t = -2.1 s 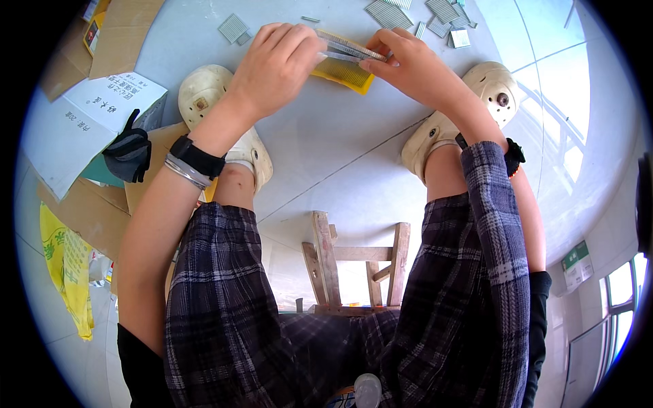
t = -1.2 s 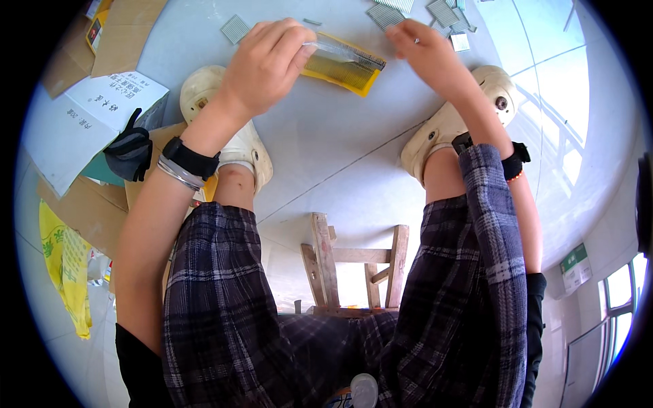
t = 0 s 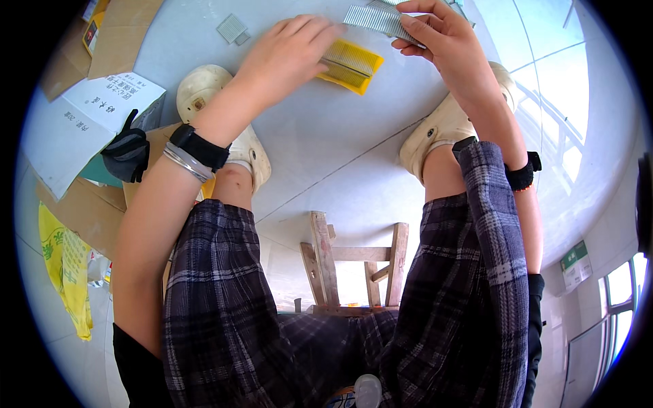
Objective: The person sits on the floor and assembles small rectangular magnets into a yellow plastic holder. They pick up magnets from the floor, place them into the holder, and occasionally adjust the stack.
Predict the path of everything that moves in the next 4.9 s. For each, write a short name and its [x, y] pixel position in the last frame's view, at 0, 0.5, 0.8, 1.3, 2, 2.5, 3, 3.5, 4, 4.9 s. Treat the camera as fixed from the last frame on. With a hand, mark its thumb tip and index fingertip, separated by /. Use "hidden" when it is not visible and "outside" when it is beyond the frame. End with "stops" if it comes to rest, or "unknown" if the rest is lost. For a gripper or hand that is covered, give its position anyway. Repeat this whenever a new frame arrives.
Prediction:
left hand: [320, 60]/[344, 27] [328, 58]/[336, 38] [332, 55]/[332, 39] [319, 65]/[331, 57] [324, 73]/[335, 61] [323, 71]/[338, 60] [325, 72]/[336, 60] [322, 69]/[334, 61] stops

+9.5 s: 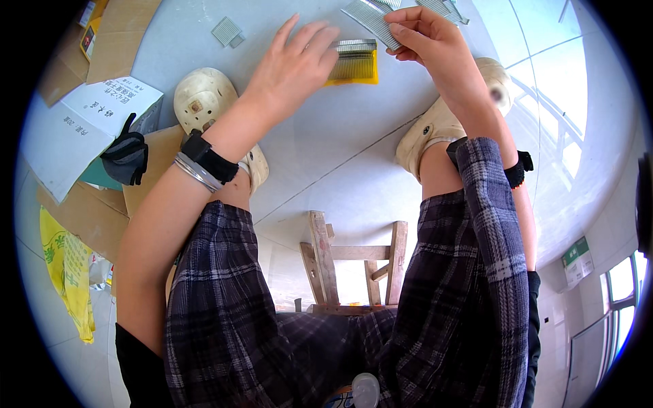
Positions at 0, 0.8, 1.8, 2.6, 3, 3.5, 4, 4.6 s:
left hand: [316, 70]/[324, 52] [317, 69]/[325, 57] [325, 74]/[328, 61] [330, 80]/[344, 65] [326, 82]/[343, 73] [330, 85]/[343, 78] [331, 87]/[341, 81] [301, 26]/[304, 12]

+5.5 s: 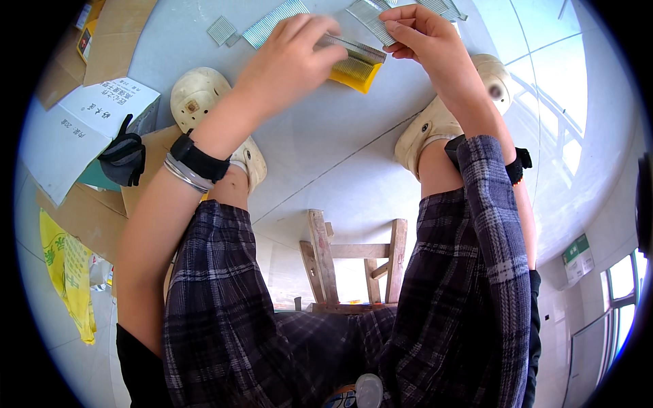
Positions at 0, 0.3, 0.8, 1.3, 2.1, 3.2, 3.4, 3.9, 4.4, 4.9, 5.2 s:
long ribbed silver metal strip: [374, 19] [375, 20] [374, 19] [374, 20] [375, 19] [377, 18] [377, 19] [375, 19] [375, 17] [334, 65] [268, 31]
long ribbed silver metal strip: [273, 22] [273, 22] [273, 22] [273, 22] [273, 22] [282, 24] [287, 25] [287, 29] [230, 5] [237, 4] [237, 4]
left hand: [321, 59]/[336, 51] [312, 63]/[328, 55] [310, 63]/[325, 55] [314, 65]/[322, 57] [318, 78]/[316, 70] [268, 45]/[264, 18] [270, 39]/[270, 17] [271, 41]/[265, 22] [228, 4]/outside [345, 68]/[356, 32] [260, 30]/[261, 17]
right hand: [385, 23]/[379, 23] [388, 24]/[381, 24] [385, 23]/[380, 23] [386, 24]/[381, 24] [386, 25]/[382, 25] [391, 24]/[383, 24] [390, 23]/[384, 24] [389, 24]/[382, 24] [391, 22]/[383, 21] [353, 65]/[338, 52] [384, 35]/[372, 24]

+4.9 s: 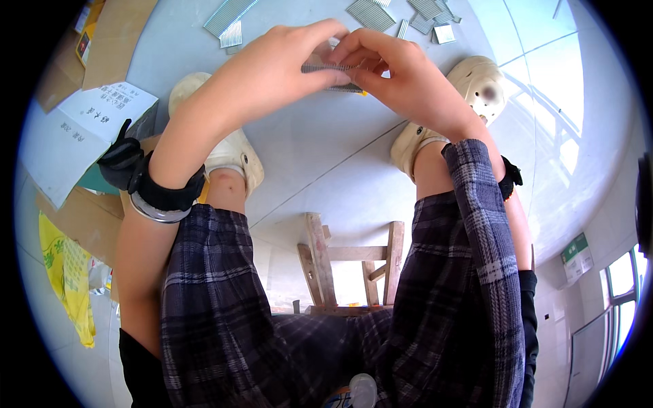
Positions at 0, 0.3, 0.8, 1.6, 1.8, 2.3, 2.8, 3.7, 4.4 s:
long ribbed silver metal strip: [329, 69] [264, 36] [227, 37] [222, 43] stops
short ribbed silver metal strip: hidden outside outside [379, 5] [380, 4] [378, 5] [379, 7] stops
left hand: [339, 72]/[350, 36] [256, 35]/[257, 22] [227, 37]/[229, 14] [312, 67]/[321, 36] [312, 74]/[329, 61] [316, 85]/[331, 64] [306, 86]/[315, 78] [313, 86]/[330, 72] [324, 96]/[326, 90]
right hand: [348, 69]/[333, 56] [377, 39]/[366, 28] [411, 16]/outside [377, 17]/[383, 1] [376, 17]/outside [376, 18]/[383, 0] [375, 19]/[384, 1] stops

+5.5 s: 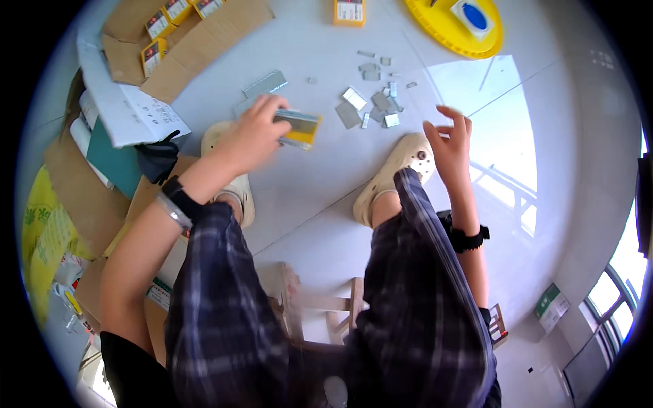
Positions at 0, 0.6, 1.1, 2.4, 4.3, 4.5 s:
yellow plastic holder with metal strips: [296, 129] outside hidden outside outside outside
left hand: [275, 142]/[277, 135] outside unknown
right hand: [424, 125]/[437, 108] [556, 247]/[558, 234] unknown

